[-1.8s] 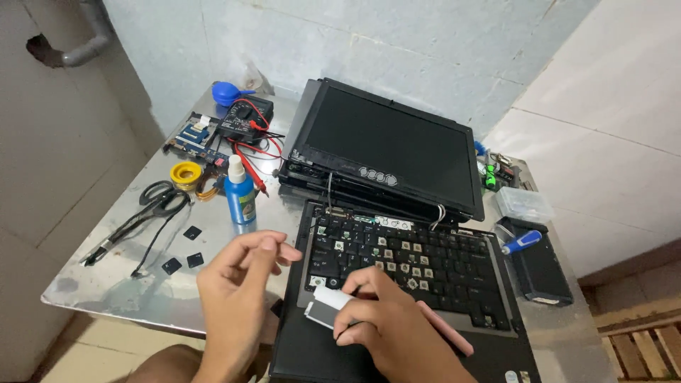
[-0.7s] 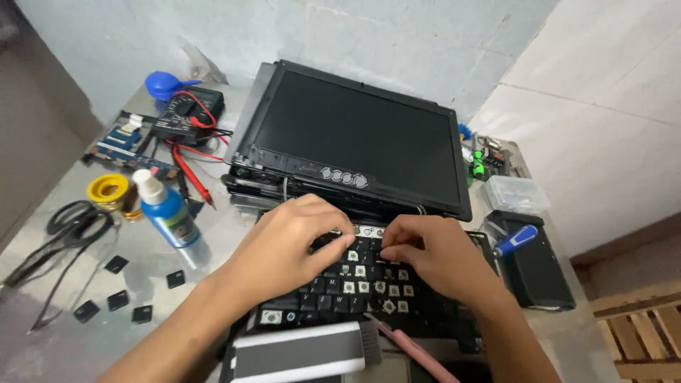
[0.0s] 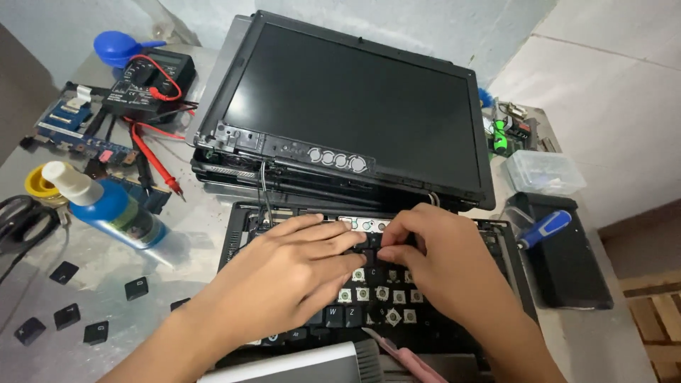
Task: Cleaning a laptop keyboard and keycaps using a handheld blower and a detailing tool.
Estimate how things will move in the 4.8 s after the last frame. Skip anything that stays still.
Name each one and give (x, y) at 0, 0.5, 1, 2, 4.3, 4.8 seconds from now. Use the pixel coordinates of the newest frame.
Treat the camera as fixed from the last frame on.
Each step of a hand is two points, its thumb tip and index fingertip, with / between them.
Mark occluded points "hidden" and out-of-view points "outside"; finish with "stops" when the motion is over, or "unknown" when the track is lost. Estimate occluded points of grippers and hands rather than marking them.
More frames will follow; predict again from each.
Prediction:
left hand: (346, 276)/(362, 261) (344, 280)/(361, 265) (347, 279)/(365, 262) (346, 280)/(363, 265) outside outside
right hand: (383, 249)/(386, 255) (384, 253)/(390, 256) (391, 251)/(401, 257) (384, 256)/(400, 258) unknown

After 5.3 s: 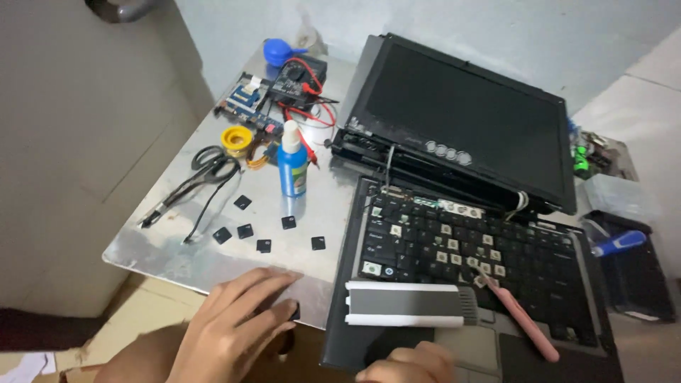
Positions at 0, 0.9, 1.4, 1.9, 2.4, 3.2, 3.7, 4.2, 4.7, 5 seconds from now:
white and gray keyboard cleaning brush: (410, 304) (410, 304) (410, 304) (410, 304) (409, 298) (535, 255) (493, 276) (454, 293) (459, 278) (491, 267)
pink detailing knife: (517, 313) (567, 305) (606, 209) (541, 242) (478, 229) stops
black keycap: (295, 312) (343, 303) (503, 228) (447, 244) (396, 258) (408, 295) (408, 295) (392, 291) (395, 284) (404, 278)
left hand: (292, 326)/(289, 309) (332, 304)/(330, 312) (487, 227)/(459, 239) (434, 267)/(419, 281) (395, 260)/(372, 268) (408, 327)/(400, 305) (386, 324)/(388, 300) (378, 319)/(398, 259) (381, 312)/(395, 242) (389, 298)/(395, 238)
right hand: (359, 373)/outside (556, 314)/(558, 293) (580, 221)/(567, 217) (529, 272)/(501, 255) (431, 314)/(433, 265) (499, 272)/(518, 241) (448, 292)/(465, 260) (405, 309)/(428, 277) (417, 301)/(432, 273) (450, 282)/(472, 255)

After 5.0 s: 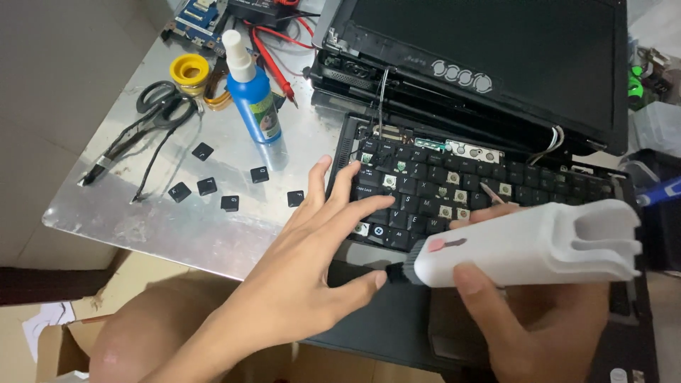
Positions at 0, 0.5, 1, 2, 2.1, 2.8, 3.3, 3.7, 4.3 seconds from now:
white and gray keyboard cleaning brush: (521, 248) (495, 248) (487, 255) (491, 252) (508, 257) (495, 258) (495, 255) (501, 265) (495, 262)
black keycap: (393, 273) (400, 272) (403, 269) (406, 273) (408, 271) (411, 273) stops
left hand: (381, 278)/(391, 203) (391, 276)/(394, 207) (395, 284)/(388, 261) (397, 281)/(381, 283) (398, 281)/(383, 281) (400, 282)/(388, 279) (399, 284)/(396, 275) (399, 282)/(390, 278) (397, 283)/(394, 275)
right hand: (460, 262)/(494, 225) (434, 264)/(455, 233) (425, 272)/(433, 246) (427, 269)/(476, 226) (437, 261)/(471, 232) (432, 263)/(497, 217) (428, 268)/(480, 229) (430, 269)/(481, 230) (430, 268)/(499, 215)

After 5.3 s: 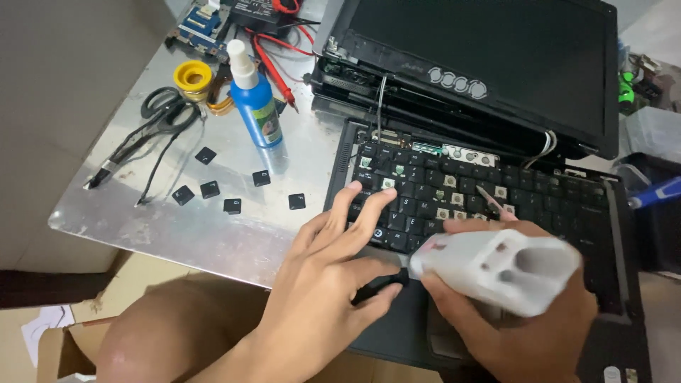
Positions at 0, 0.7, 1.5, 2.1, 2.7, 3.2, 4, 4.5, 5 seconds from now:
white and gray keyboard cleaning brush: (494, 268) (494, 265) (478, 271) (610, 212) (607, 234) stops
pink detailing knife: (503, 212) (503, 212) (503, 212) (503, 212) (542, 242) (434, 296) (421, 290) (414, 287) (411, 293)
right hand: (426, 268)/(459, 234) (425, 276)/(451, 246) (419, 283)/(467, 240) (587, 227)/(631, 192) (505, 243)/(511, 235) (413, 290)/(411, 324) (423, 311)/(415, 291) (415, 302)/(412, 303) (418, 313)/(410, 298)

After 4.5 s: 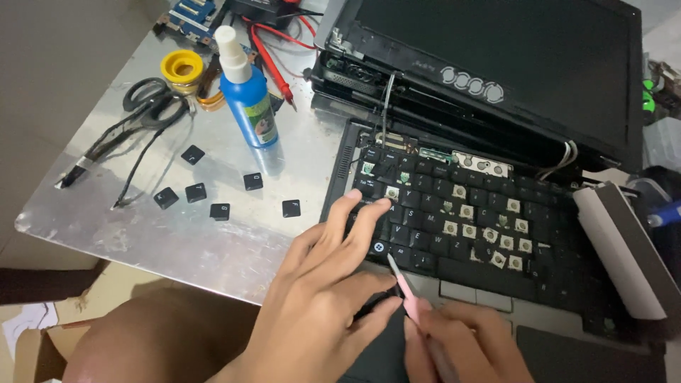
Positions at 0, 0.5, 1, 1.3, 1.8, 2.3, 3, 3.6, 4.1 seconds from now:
pink detailing knife: (420, 319) (415, 327) (409, 331) (416, 349) (421, 347) (419, 346) (434, 348) (436, 346) (440, 348)
right hand: (416, 324)/(413, 325) (419, 335)/(411, 319) (407, 340)/(403, 322) (420, 333)/(421, 342) (424, 333)/(432, 349) (414, 334)/(417, 337) (415, 343)/(413, 338) (414, 335)/outside (410, 331)/outside

